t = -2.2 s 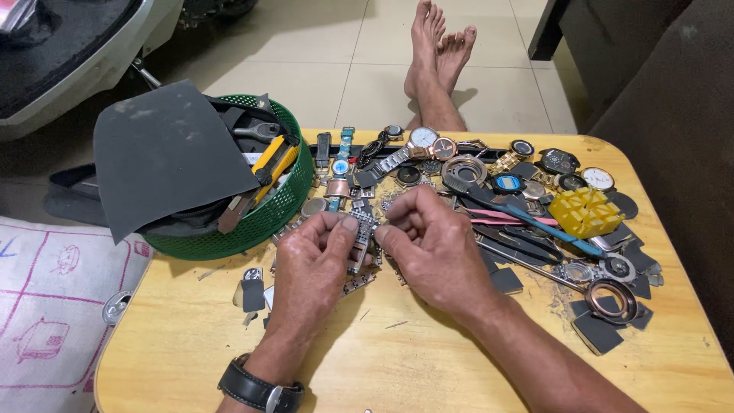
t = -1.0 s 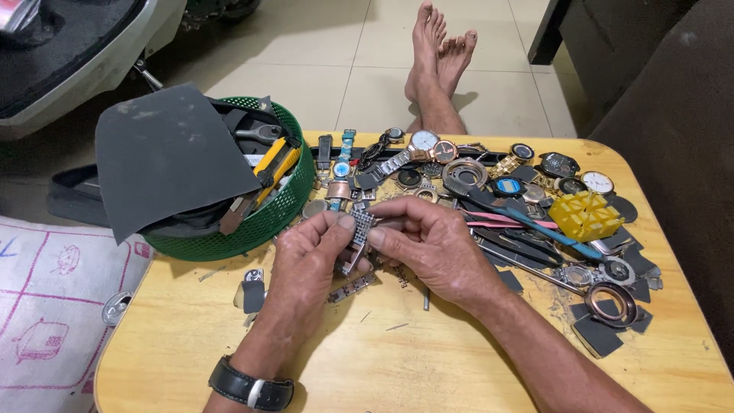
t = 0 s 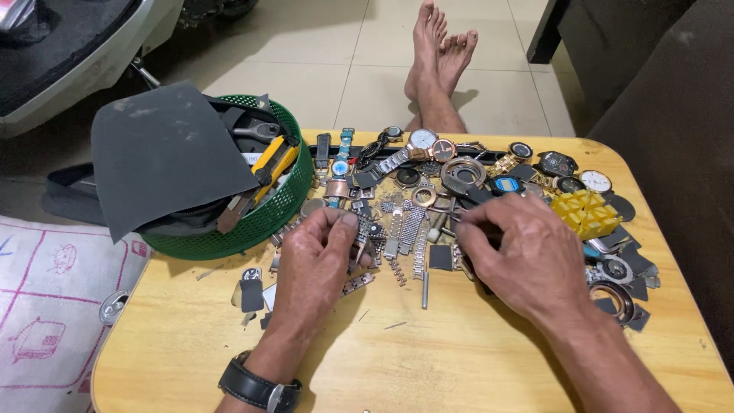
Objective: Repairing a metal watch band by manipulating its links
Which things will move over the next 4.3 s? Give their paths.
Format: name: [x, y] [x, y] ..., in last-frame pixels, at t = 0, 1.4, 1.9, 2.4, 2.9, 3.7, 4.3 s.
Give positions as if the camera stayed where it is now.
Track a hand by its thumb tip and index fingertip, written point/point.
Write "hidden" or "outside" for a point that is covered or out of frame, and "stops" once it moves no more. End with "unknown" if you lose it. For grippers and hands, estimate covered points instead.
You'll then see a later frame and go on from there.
small steel watchmaker's hammer: [452, 218] [414, 214] [409, 220] [417, 214] [419, 216] [459, 228] [503, 264]
left hand: [347, 222]/[360, 231] [359, 208]/[360, 212] [366, 208]/[372, 202] [363, 209]/[368, 198] [363, 210]/[367, 198] [346, 223]/[347, 211] [356, 230]/[342, 191]
right hand: [469, 226]/[467, 225] [425, 232]/[433, 224] [419, 240]/[422, 233] [425, 237]/[433, 227] [425, 239]/[434, 230] [460, 232]/[459, 215] [393, 277]/[405, 276]

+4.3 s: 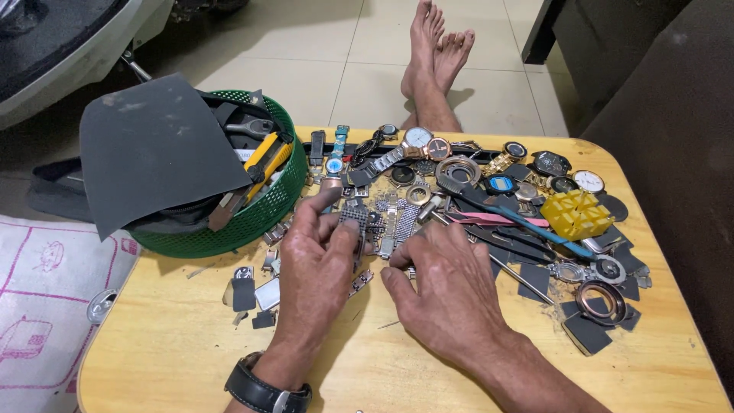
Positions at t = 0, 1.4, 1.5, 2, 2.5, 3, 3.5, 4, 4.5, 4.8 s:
silver checkered-link watch band: [354, 225] [383, 239] [383, 240] [381, 246] [381, 250] [357, 236] [331, 230] stops
small black-dial bracelet watch: [374, 219] [374, 219] [374, 219] [374, 219] [374, 219] [374, 219] [374, 219] [374, 219] [369, 221] [369, 234]
left hand: [352, 228]/[338, 189] [375, 239]/[368, 208] [376, 239]/[374, 214] [373, 229]/[377, 222] [378, 229]/[379, 224] [340, 219]/[354, 223] [321, 209]/[332, 218] stops
right hand: [389, 276]/[400, 275] [390, 223]/[409, 194] [391, 224]/[408, 195] [394, 229]/[404, 199] [398, 227]/[414, 204] [394, 216]/[397, 201] [397, 256]/[376, 247] [376, 270]/[360, 256] [386, 239]/[381, 235] [382, 238]/[378, 237]

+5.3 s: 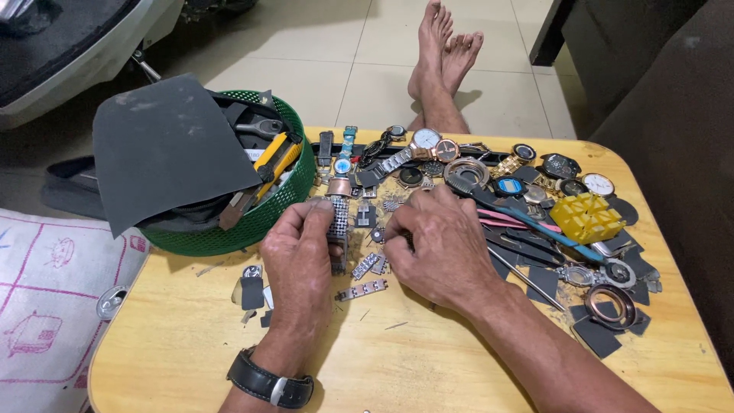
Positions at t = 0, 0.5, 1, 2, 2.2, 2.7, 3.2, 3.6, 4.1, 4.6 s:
silver checkered-link watch band: [338, 228] [340, 227] [343, 228] [355, 233] [362, 236] stops
small black-dial bracelet watch: [377, 235] hidden hidden [392, 248] stops
left hand: [326, 204]/[334, 213] [328, 206]/[336, 214] [332, 203]/[340, 213] [345, 210]/[354, 220] [352, 212]/[362, 220] [358, 217]/[367, 224] [352, 213]/[361, 224] stops
right hand: [399, 243]/[392, 245] [392, 230]/[385, 229] [386, 240]/[387, 247] [391, 226]/[386, 205] [399, 213]/[391, 194] [395, 220]/[398, 203] [393, 227]/[407, 206] stops

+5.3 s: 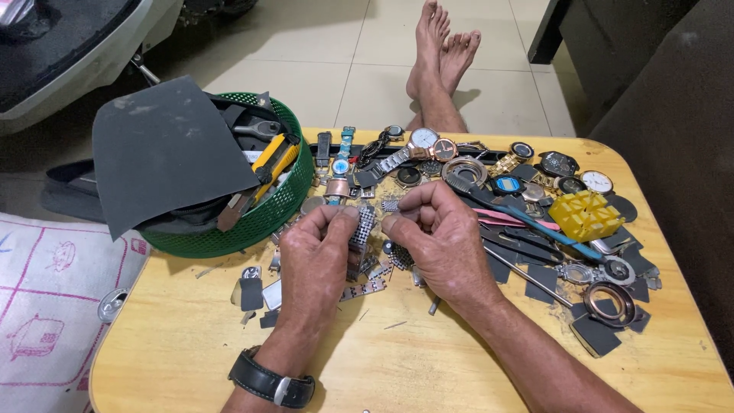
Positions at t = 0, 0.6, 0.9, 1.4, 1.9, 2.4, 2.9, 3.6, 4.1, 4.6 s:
silver checkered-link watch band: [362, 233] [363, 232] [365, 233] [368, 233] [369, 234] [366, 235] [369, 235] [374, 222] stops
small steel watchmaker's hammer: [507, 264] [507, 264] [507, 264] [507, 264] [507, 264] [507, 264] [507, 264] [507, 264] [449, 219] [447, 235]
left hand: [350, 211]/[360, 222] [345, 214]/[362, 223] [348, 218]/[363, 226] [349, 218]/[366, 228] [351, 219]/[368, 229] [348, 217]/[366, 227] [355, 216]/[370, 230] [385, 238]/[374, 202] [377, 226]/[383, 199] [385, 227]/[387, 211]
right hand: [390, 225]/[406, 207] [388, 227]/[402, 208] [391, 227]/[403, 208] [391, 229]/[400, 213] [390, 222]/[391, 207] [388, 222]/[392, 203] [386, 219]/[387, 206] [388, 214]/[387, 200] [465, 220]/[472, 226] [465, 247]/[470, 250]

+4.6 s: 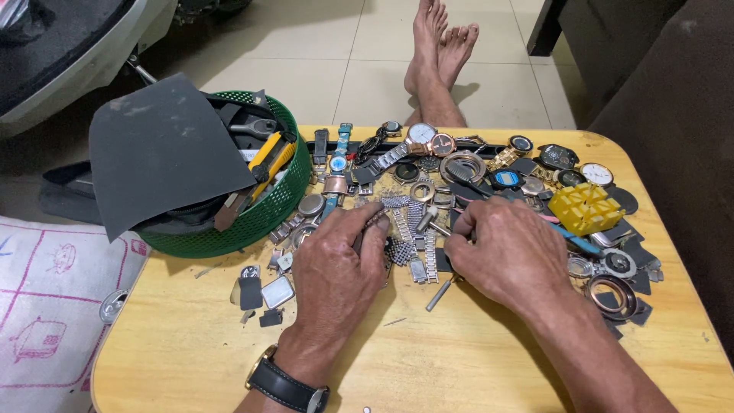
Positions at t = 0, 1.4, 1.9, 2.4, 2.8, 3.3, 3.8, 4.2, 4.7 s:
silver checkered-link watch band: [372, 221] [375, 223] [376, 224] [375, 227] [362, 226] [358, 216] [354, 208] [357, 206] [383, 222]
small steel watchmaker's hammer: [443, 231] [404, 215] [405, 219] [399, 229] [427, 229] [509, 274] stops
left hand: [380, 224]/[382, 207] [383, 230]/[382, 213] [385, 229]/[383, 215] [381, 233]/[382, 214] [390, 225]/[366, 192] [359, 223]/[352, 177] [359, 226]/[334, 172] [363, 224]/[333, 170] [379, 223]/[376, 187]
right hand: [461, 241]/[466, 244] [419, 227]/[415, 219] [423, 230]/[416, 226] [414, 241]/[408, 238] [443, 224]/[443, 221] [396, 250]/[395, 244] [396, 253]/[396, 230] [394, 247]/[393, 233] [395, 255]/[389, 231]

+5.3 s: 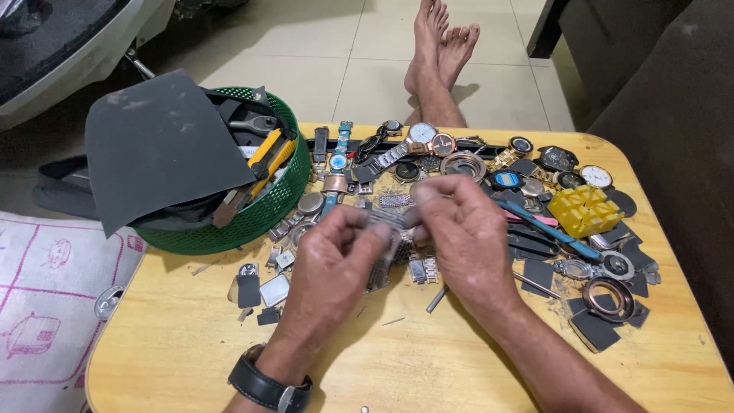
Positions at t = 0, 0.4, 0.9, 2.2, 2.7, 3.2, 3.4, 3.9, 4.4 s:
silver checkered-link watch band: [387, 237] [346, 234] [356, 232] [354, 229] [337, 231] [339, 230] [359, 226] [381, 233] [383, 233]
small steel watchmaker's hammer: [521, 278] [434, 228] [510, 259] stops
left hand: [381, 236]/[382, 233] [332, 205]/[346, 210] [347, 208]/[359, 213] [340, 204]/[350, 212] [315, 200]/[331, 205] [319, 201]/[333, 207] [342, 205]/[355, 212] [368, 219]/[381, 230] [368, 220]/[383, 231]
right hand: [421, 199]/[416, 192] [443, 233]/[431, 221] [403, 255]/[403, 248] [388, 251]/[394, 239] [395, 247]/[382, 236] [396, 231]/[394, 223] [410, 221]/[403, 198] [403, 220]/[399, 197] [409, 216]/[405, 201]

